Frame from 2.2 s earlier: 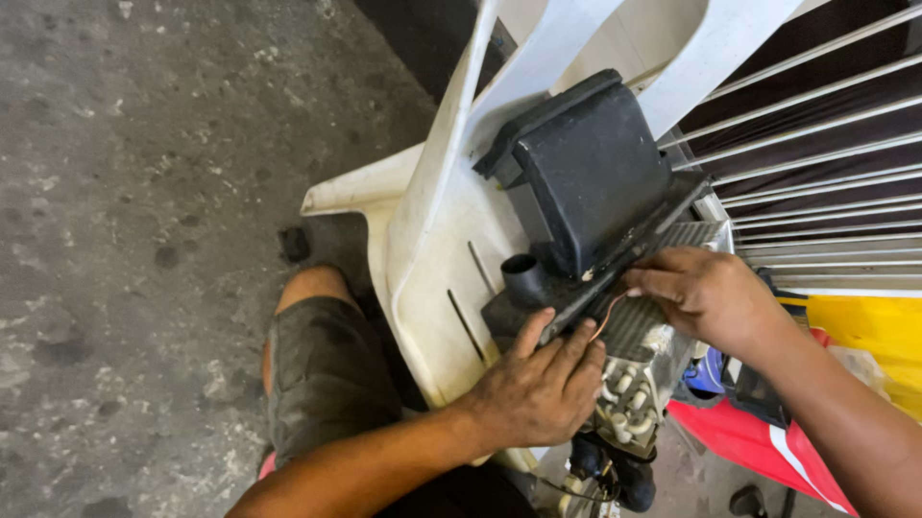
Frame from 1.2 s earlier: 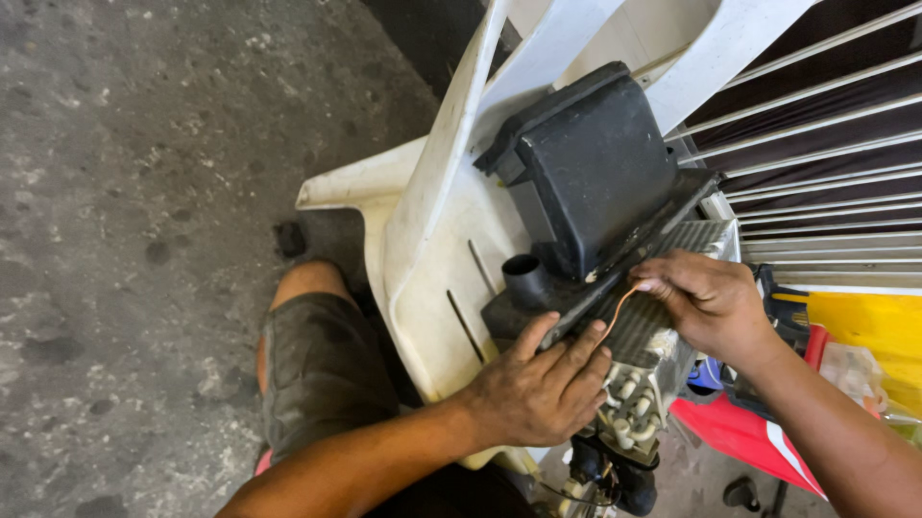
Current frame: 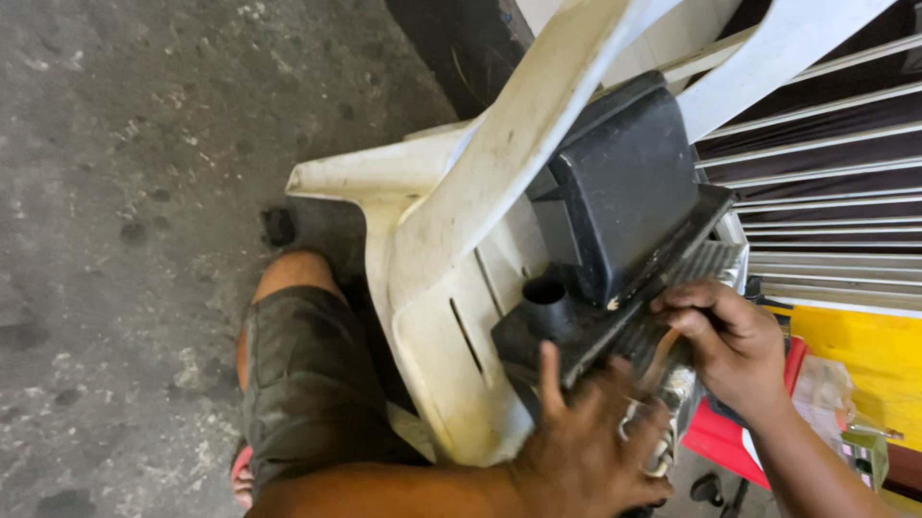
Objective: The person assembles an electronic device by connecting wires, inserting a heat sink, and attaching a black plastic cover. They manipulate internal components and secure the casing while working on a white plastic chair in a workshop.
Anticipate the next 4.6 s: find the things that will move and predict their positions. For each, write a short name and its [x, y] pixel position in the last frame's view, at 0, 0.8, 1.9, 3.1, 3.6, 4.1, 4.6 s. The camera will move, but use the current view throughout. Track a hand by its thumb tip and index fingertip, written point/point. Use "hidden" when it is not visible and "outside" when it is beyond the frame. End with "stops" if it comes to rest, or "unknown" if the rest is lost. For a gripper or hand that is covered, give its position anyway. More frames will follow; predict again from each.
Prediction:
silver finned evaporator core: [680, 345] [665, 345] [660, 347] [688, 342] [727, 311] [667, 309] [691, 341]
thin copper wire: [660, 353] [623, 341] [611, 340] [618, 323] [605, 335] [612, 356] [617, 403]
left hand: [668, 502]/[661, 405] [651, 488]/[633, 387] [637, 492]/[604, 388] [650, 454]/[614, 357] [704, 253]/[694, 249] [690, 264]/[665, 262] [679, 303]/[673, 291]
right hand: [673, 312]/[672, 304] [653, 289]/[655, 284] [644, 290]/[660, 282] [655, 299]/[654, 280] [778, 315]/[821, 300] [670, 260]/[753, 271] [699, 316]/[761, 298]

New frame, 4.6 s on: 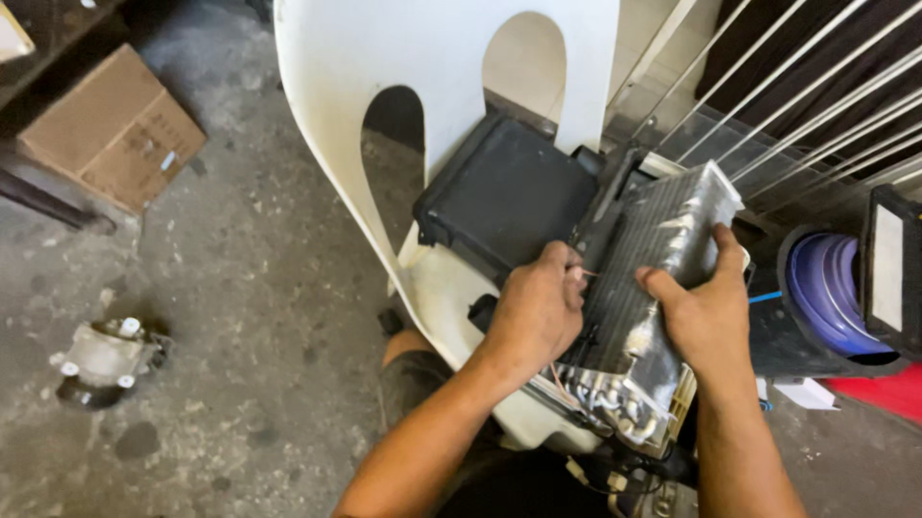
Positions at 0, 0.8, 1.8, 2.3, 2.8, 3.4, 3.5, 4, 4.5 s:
thin copper wire: [556, 374] [557, 359] [554, 360] [552, 356] [557, 376] [551, 358] stops
left hand: [575, 270]/[576, 262] [587, 279]/[593, 267] [588, 279]/[592, 269] [588, 285]/[593, 273] [612, 285]/[608, 276] [588, 289]/[585, 284] [586, 294]/[582, 287] [584, 288]/[581, 277] [592, 295]/[586, 294]

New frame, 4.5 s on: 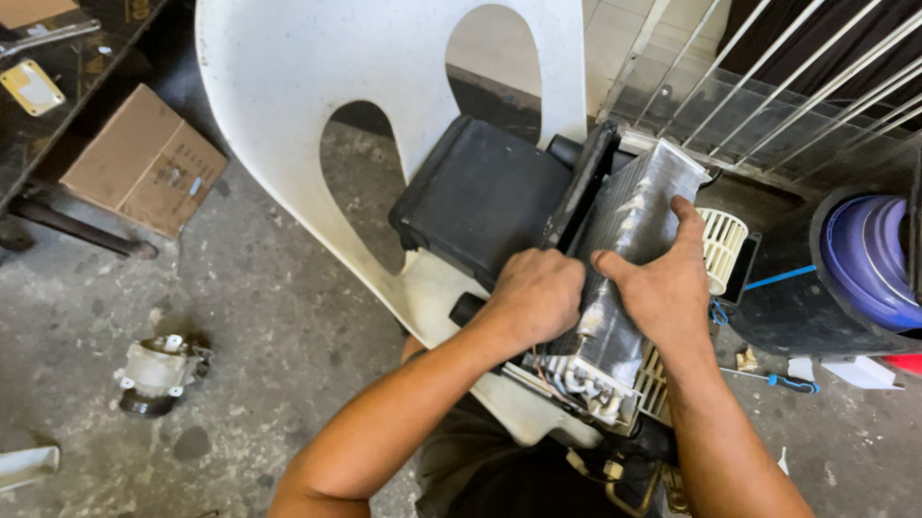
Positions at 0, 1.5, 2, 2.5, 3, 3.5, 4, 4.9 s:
silver finned evaporator core: [627, 273] [622, 265] [619, 259] [621, 243] [635, 249] [642, 252] [658, 253] [643, 238]
thin copper wire: [536, 360] [553, 291] [555, 310] [557, 331] [559, 356] [566, 329] hidden hidden
left hand: [569, 290]/[564, 290] [533, 332]/[528, 340] [605, 261]/[557, 272] [613, 254]/[552, 244] [549, 355]/[542, 343] [565, 337]/[562, 322] [559, 334]/[566, 298] [546, 296]/[541, 289]
right hand: [602, 255]/[686, 194] [595, 248]/[675, 195] [590, 246]/[668, 193] [586, 237]/[677, 179] [609, 225]/[692, 178] [618, 225]/[704, 181] [621, 219]/[704, 180] [612, 404]/[588, 354]

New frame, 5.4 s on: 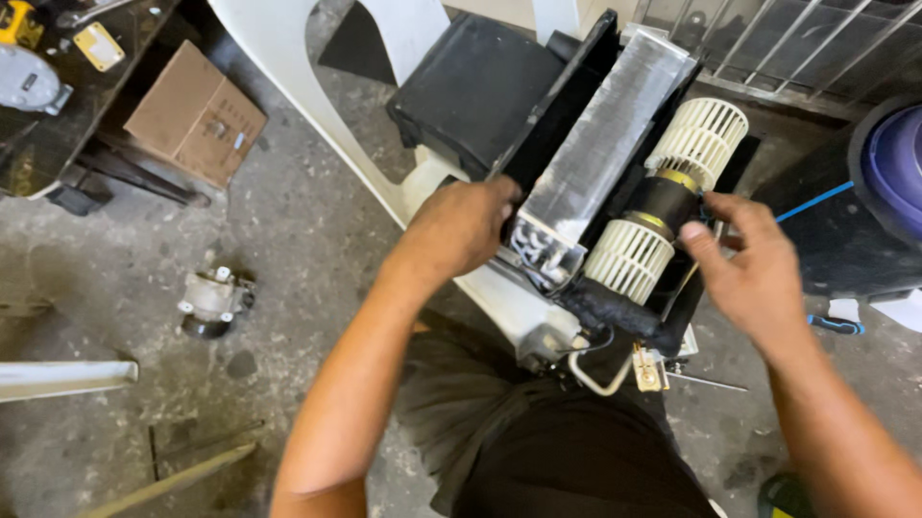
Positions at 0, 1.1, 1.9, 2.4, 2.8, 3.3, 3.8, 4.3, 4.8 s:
silver finned evaporator core: [598, 151] [606, 149] [552, 171] [536, 166] [520, 169] [501, 198] [514, 167] [537, 171] [533, 170]
left hand: [513, 212]/[507, 200] [607, 189]/[563, 110] [540, 214]/[514, 134] [543, 201]/[514, 153] [534, 213]/[510, 170] [520, 285]/[482, 205] [526, 288]/[479, 216] [525, 294]/[491, 216] [526, 293]/[485, 204]
right hand: [689, 228]/[710, 197] [582, 334]/[572, 259] [601, 90]/[625, 74] [575, 89]/[585, 57] [513, 158]/[494, 138] [442, 132]/[431, 105] [425, 174]/[415, 131] [466, 117]/[454, 138] [442, 59]/[417, 84]

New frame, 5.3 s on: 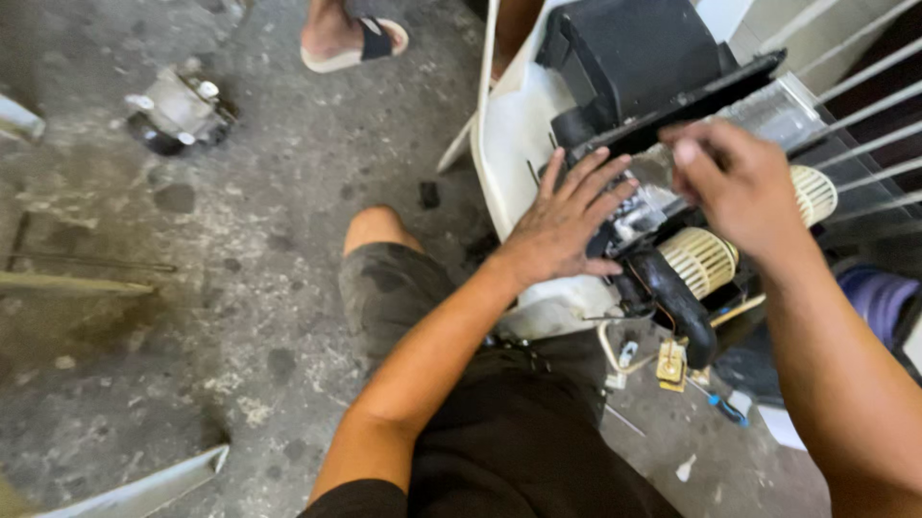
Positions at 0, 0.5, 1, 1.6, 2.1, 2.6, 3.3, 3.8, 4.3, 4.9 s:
silver finned evaporator core: [706, 158] [732, 188] [725, 179] [723, 189] [707, 197] [706, 197] [737, 183] [742, 181] [574, 120] [647, 158]
left hand: [613, 276]/[631, 179] [630, 291]/[656, 199] [632, 280]/[664, 188] [634, 281]/[664, 190] [645, 282]/[666, 191] [621, 289]/[648, 201] [913, 142]/[917, 91] [767, 182]/[778, 137] [615, 133]/[602, 93] [710, 183]/[739, 102]
right hand: [681, 150]/[671, 145] [655, 393]/[701, 376] [660, 380]/[711, 370] [629, 385]/[682, 366] [670, 368]/[672, 348] [665, 371]/[661, 351] [668, 358]/[669, 337] [686, 362]/[685, 337] [725, 496]/[721, 500] [804, 405]/[791, 408]

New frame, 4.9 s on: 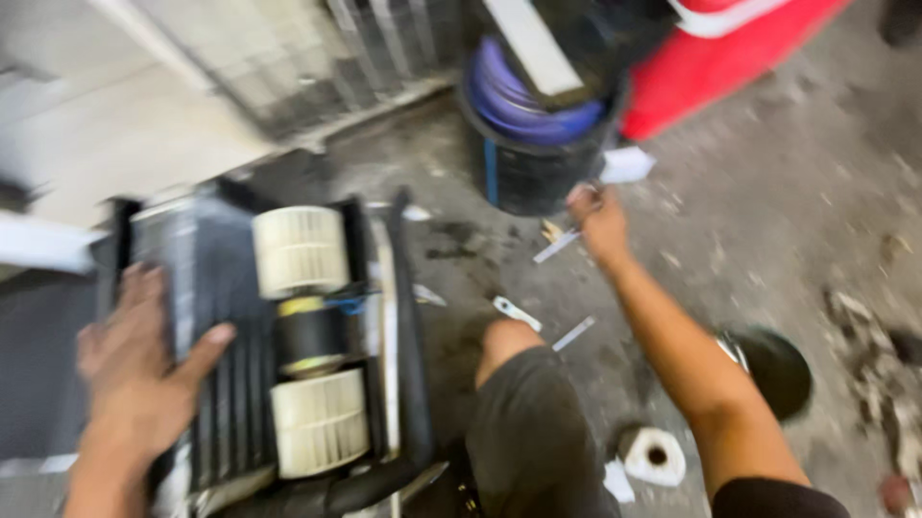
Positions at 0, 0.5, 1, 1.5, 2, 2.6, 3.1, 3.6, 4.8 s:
silver finned evaporator core: [209, 338] [257, 314] [257, 309] [262, 264] stops
black plastic cover with white strip: [569, 43] [590, 100] [566, 168] [637, 243] [651, 274] [644, 281] [641, 295] [615, 330] [546, 399]
twin white blower fan with blue wire: [311, 338] [311, 338] [311, 338] [311, 338] [349, 293] [344, 298] [346, 294] [348, 298] [341, 309]
left hand: [228, 329]/[149, 267] [254, 313]/[197, 245] [244, 311]/[199, 248] [280, 298]/[274, 271] [400, 260]/[393, 249] [398, 257]/[394, 247] [392, 262]/[391, 251] [380, 266]/[379, 256] [374, 269]/[364, 210]
right hand: [578, 195]/[582, 200] [606, 147]/[606, 135] [604, 259]/[603, 241] [708, 321]/[713, 309] [734, 352]/[738, 340] [724, 355]/[731, 334] [693, 359]/[699, 341] [657, 378]/[656, 368] [393, 245]/[396, 243]

